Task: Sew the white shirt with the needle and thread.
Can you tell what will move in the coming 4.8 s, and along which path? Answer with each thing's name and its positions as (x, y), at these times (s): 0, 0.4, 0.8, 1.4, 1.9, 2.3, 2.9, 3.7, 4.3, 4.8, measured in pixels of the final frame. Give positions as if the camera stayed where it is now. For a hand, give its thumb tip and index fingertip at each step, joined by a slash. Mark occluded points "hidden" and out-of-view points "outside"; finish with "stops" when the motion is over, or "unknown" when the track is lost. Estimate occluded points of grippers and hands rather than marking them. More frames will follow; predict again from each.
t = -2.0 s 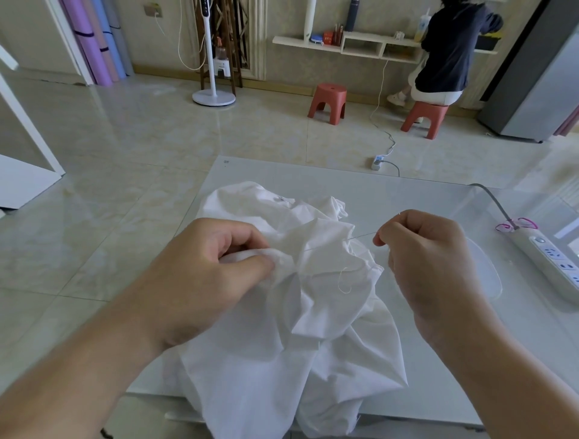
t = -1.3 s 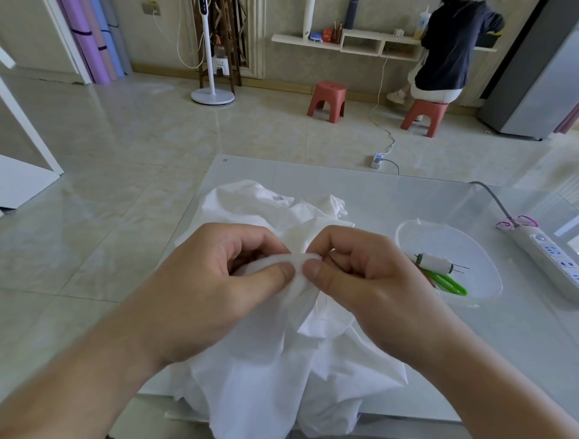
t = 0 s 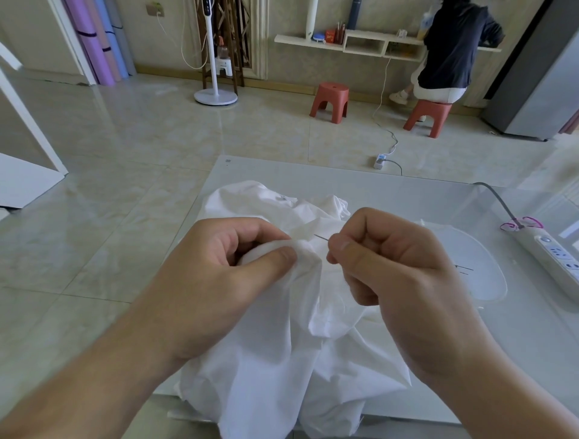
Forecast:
sewing needle with white thread: (322, 238) (312, 254) (311, 257) (311, 258) (312, 259) (310, 262) (312, 266) (317, 268) (307, 251) (304, 252)
left hand: (299, 249)/(304, 256) (295, 254)/(307, 256) (304, 257)/(313, 261) (298, 258)/(311, 262) (298, 259)/(303, 268) (298, 261)/(299, 270) (296, 261)/(299, 269) (312, 262)/(308, 267) (315, 261)/(305, 251) (313, 258)/(303, 257)
right hand: (336, 249)/(346, 272) (320, 259)/(326, 278) (317, 260)/(328, 287) (326, 267)/(326, 284) (324, 265)/(329, 283) (316, 265)/(329, 283) (325, 273)/(333, 285) (320, 275)/(331, 286) (331, 265)/(325, 267) (322, 267)/(320, 254)

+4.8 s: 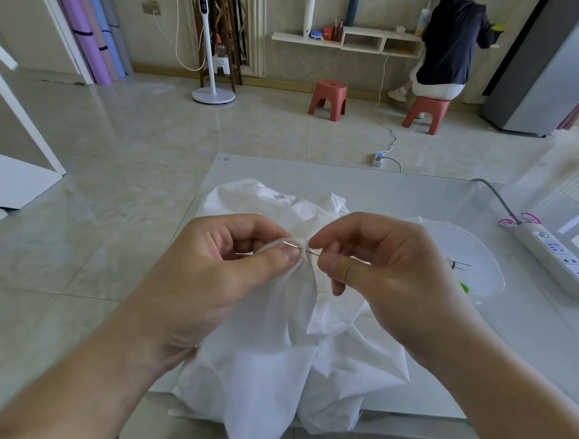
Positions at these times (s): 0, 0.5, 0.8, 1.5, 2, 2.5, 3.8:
sewing needle with white thread: (301, 249) (311, 252) (318, 255) (334, 235) hidden hidden hidden
left hand: (310, 255)/(301, 254) (319, 262)/(307, 270) (304, 270)/(290, 285) (310, 272)/(320, 270) (299, 264)/(307, 276) stops
right hand: (319, 264)/(317, 251) (297, 268)/(293, 250) (325, 251)/(328, 249) (342, 235)/(340, 248) (377, 229)/(359, 234) (345, 258)/(354, 269) (362, 253)/(359, 265)

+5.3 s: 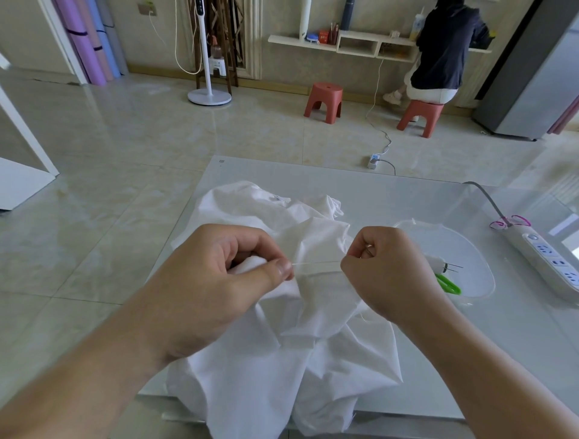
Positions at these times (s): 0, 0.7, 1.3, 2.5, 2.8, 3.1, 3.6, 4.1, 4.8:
sewing needle with white thread: (367, 249) (383, 249) hidden (341, 254) (340, 253) (349, 248) (333, 240) (316, 232) (301, 268)
left hand: (286, 263)/(292, 276) (282, 262)/(295, 264) (289, 266)/(301, 232) (283, 268)/(285, 267) (287, 265)/(290, 262) (285, 262)/(289, 264) (280, 261)/(288, 254) (279, 258)/(284, 253) (287, 261)/(294, 262)
right hand: (359, 264)/(352, 268) (375, 263)/(368, 262) (323, 257)/(309, 246) (312, 262)/(315, 268) (305, 267)/(314, 276) (316, 257)/(325, 274) (342, 237)/(309, 238) (319, 247)/(335, 261) (306, 276)/(309, 281)

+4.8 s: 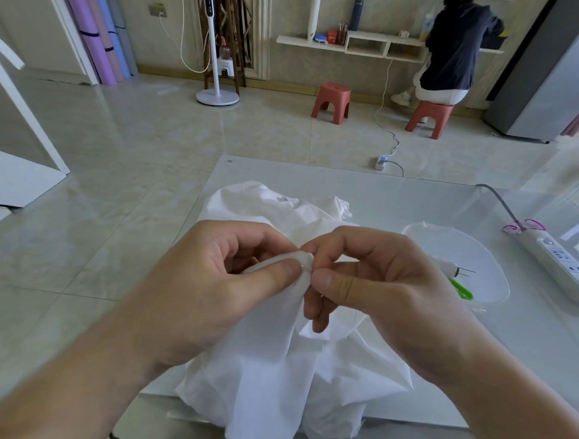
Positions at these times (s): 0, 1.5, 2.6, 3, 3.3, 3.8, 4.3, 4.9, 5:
white shirt: (290, 313) (291, 317) (293, 319) (293, 319) (293, 319) (294, 321) (295, 324) stops
sewing needle with white thread: (312, 271) (315, 275) (310, 282) (313, 281) (315, 280) (319, 287) (318, 298) stops
left hand: (299, 263)/(305, 264) (296, 273)/(299, 272) (303, 284)/(299, 290) (303, 280)/(298, 283) (303, 279)/(305, 283) (306, 279)/(315, 285) (321, 286)/(315, 292) (313, 294)/(315, 291) (312, 294)/(316, 291)
right hand: (317, 278)/(320, 284) (328, 289)/(335, 297) (319, 288)/(329, 301) (324, 287)/(335, 298) (329, 283)/(338, 294) (327, 286)/(331, 293) (323, 304)/(330, 304) (321, 310)/(331, 308) (321, 310)/(330, 308)

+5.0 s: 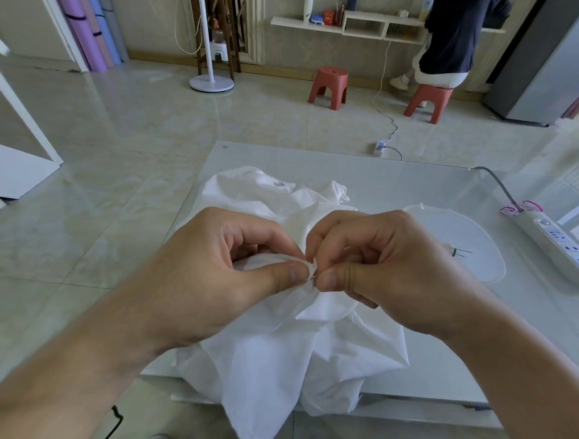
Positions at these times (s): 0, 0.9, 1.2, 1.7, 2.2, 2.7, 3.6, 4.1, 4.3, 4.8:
white shirt: (289, 303) (291, 291) (290, 292) (291, 291) (290, 290) (290, 297) (288, 291) stops
sewing needle with white thread: (313, 279) (307, 247) (305, 248) (299, 238) (285, 234) (305, 227) (336, 217) (362, 211) (377, 186) (332, 212)
left hand: (308, 271)/(312, 268) (294, 245)/(300, 243) (301, 246)/(302, 244) (296, 238)/(299, 239) (300, 241)/(301, 244) (311, 250)/(298, 268) (286, 242)/(280, 258) (318, 243)/(321, 257) (305, 240)/(309, 256) (301, 239)/(306, 254)
right hand: (318, 289)/(327, 285) (327, 259)/(328, 255) (324, 262)/(323, 255) (328, 255)/(328, 252) (317, 254)/(317, 251) (302, 256)/(304, 250) (356, 218)/(350, 233) (359, 200)/(359, 209) (378, 207)/(377, 214) (321, 237)/(318, 232)

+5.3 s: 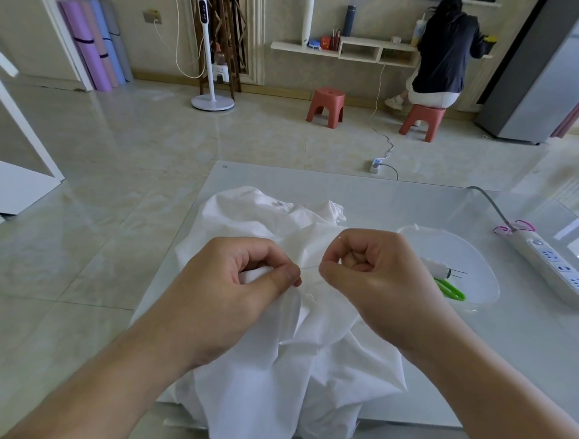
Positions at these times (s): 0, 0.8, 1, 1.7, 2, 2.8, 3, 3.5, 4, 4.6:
sewing needle with white thread: (354, 258) (355, 259) (346, 255) (338, 259) (344, 263) (338, 270) (341, 271) (349, 267) (349, 259) (348, 251)
left hand: (295, 267)/(299, 282) (291, 265)/(295, 283) (292, 265)/(296, 282) (294, 265)/(299, 280) (292, 263)/(296, 281) (291, 263)/(295, 280) (288, 258)/(292, 277) (278, 254)/(285, 268) (273, 249)/(282, 240) (270, 261)/(285, 243)
right hand: (329, 271)/(335, 283) (331, 269)/(339, 284) (325, 272)/(319, 267) (313, 270)/(307, 269) (313, 272)/(324, 288) (304, 276)/(310, 292) (319, 282)/(319, 296) (340, 283)/(342, 294) (338, 294)/(356, 297) (347, 270)/(348, 277)

